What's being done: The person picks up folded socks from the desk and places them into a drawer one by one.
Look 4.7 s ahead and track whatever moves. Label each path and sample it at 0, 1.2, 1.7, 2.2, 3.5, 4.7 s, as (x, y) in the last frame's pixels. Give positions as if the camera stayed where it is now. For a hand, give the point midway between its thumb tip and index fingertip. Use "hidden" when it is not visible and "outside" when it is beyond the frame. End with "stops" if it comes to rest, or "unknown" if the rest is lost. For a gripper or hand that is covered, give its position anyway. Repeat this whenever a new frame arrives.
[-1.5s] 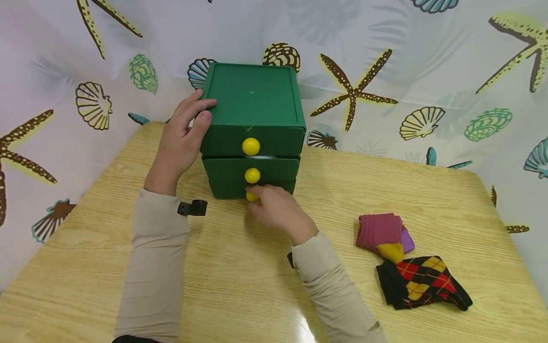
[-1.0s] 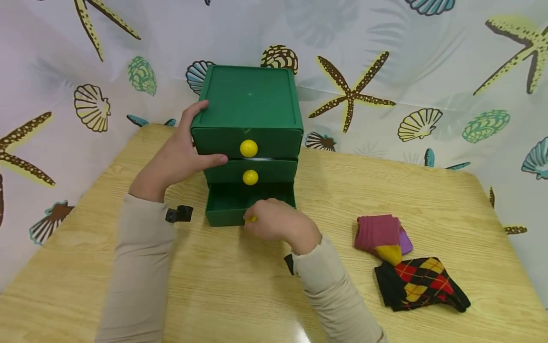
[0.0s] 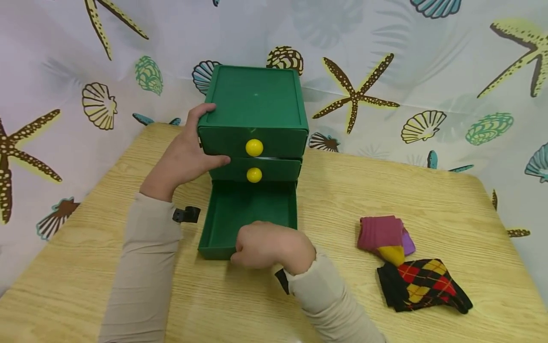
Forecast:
folded maroon, yellow and purple socks: (385, 237) (375, 243) (375, 244) (375, 245) (368, 251) (340, 239)
right hand: (233, 251) (328, 217) unknown

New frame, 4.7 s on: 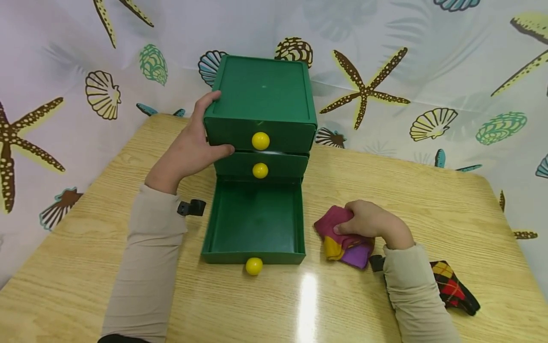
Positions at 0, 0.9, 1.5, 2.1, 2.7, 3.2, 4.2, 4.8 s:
folded maroon, yellow and purple socks: (344, 236) (260, 212) (267, 214) stops
right hand: (318, 219) (266, 180) (306, 179) (340, 208) (350, 215) (349, 224) (346, 228) (343, 226)

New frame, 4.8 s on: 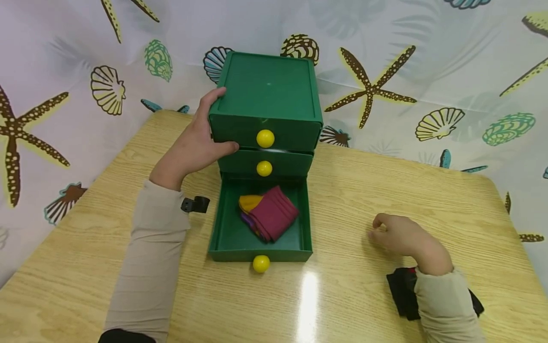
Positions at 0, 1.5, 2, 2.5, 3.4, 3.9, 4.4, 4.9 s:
right hand: (346, 225) (344, 225) (344, 224) (339, 224) stops

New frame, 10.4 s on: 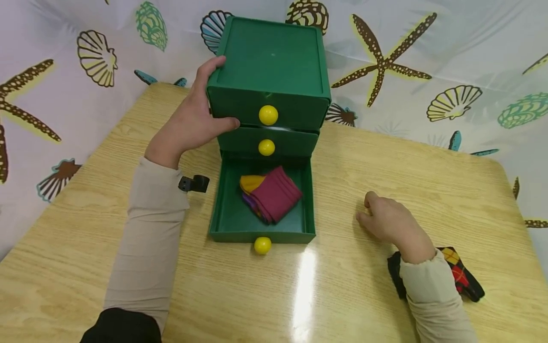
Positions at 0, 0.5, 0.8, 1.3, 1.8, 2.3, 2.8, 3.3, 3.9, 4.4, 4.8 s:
black, red and yellow argyle socks: (452, 271) (452, 271) (452, 271) (452, 271) (452, 271) (452, 271) (452, 271) (434, 274) (414, 281) (389, 262) (380, 251)
right hand: (338, 208) (338, 208) (338, 209) (339, 208) (338, 207) (342, 207) (380, 210) (403, 236) (383, 248) (368, 233) (362, 225)

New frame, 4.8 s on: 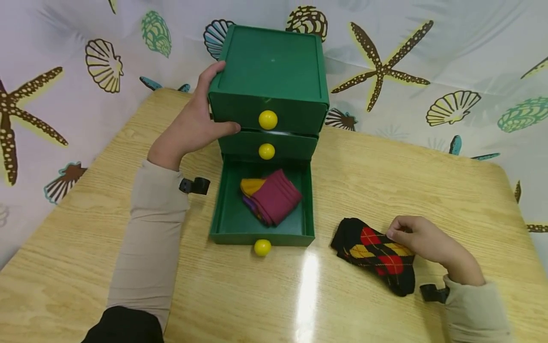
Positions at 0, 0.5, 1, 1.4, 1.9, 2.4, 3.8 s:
green plastic drawer with yellow knob: (264, 204) (264, 204) (264, 204) (264, 204) (264, 204) (264, 204) (261, 186)
black, red and yellow argyle socks: (378, 253) (376, 263) (361, 237) (308, 208) (242, 202) (240, 197) (244, 180)
right hand: (362, 228) (352, 247) (339, 221) (295, 193) (242, 176) (235, 186) (241, 217)

